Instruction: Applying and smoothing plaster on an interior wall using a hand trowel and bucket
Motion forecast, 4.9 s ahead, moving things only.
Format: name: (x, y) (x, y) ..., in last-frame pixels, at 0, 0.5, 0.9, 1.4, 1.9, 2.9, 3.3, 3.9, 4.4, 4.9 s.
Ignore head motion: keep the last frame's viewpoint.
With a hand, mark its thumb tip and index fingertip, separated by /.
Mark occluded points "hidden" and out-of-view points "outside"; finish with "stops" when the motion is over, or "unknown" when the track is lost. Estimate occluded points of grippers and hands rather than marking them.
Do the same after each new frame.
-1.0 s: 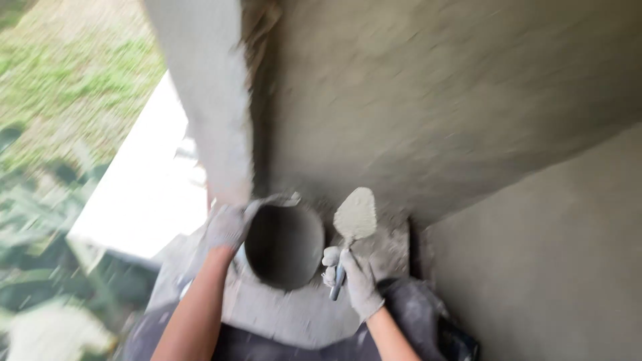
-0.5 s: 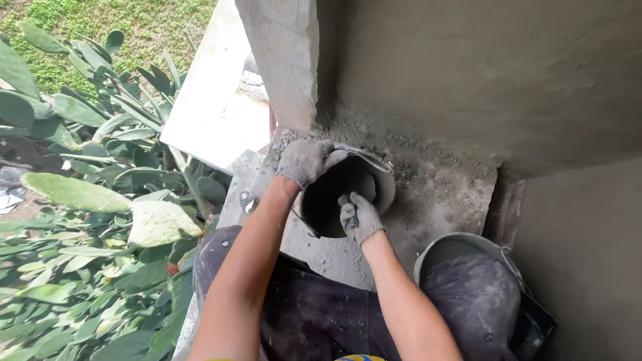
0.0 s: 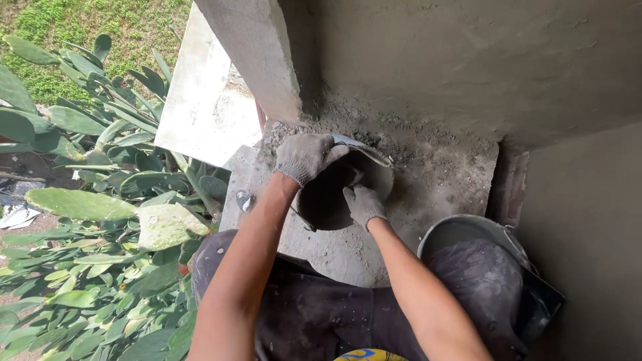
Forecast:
plaster-coated bucket with wire handle: (342, 185) (348, 188) (342, 184) (345, 183) (344, 187) (293, 178) (316, 201) (351, 193) (359, 210) (378, 233)
pointed hand trowel: (353, 178) (348, 201) (341, 201) (342, 194) (337, 201) (404, 189) (404, 213) (510, 223) (551, 228) (470, 267)
left hand: (343, 150)/(324, 150) (345, 152)/(324, 156) (339, 156)/(320, 160) (337, 157)/(318, 161) (333, 156)/(315, 160) (203, 169)/(211, 191) (208, 195)/(214, 219) (251, 185)/(254, 205) (260, 195)/(254, 246) (305, 223)/(278, 256)
right hand: (344, 189)/(352, 203) (335, 213)/(344, 226) (330, 210)/(332, 222) (332, 206)/(337, 219) (328, 210)/(333, 223) (418, 220)/(423, 215) (440, 234)/(444, 209) (547, 275)/(540, 298) (606, 257)/(641, 303) (496, 259)/(560, 297)

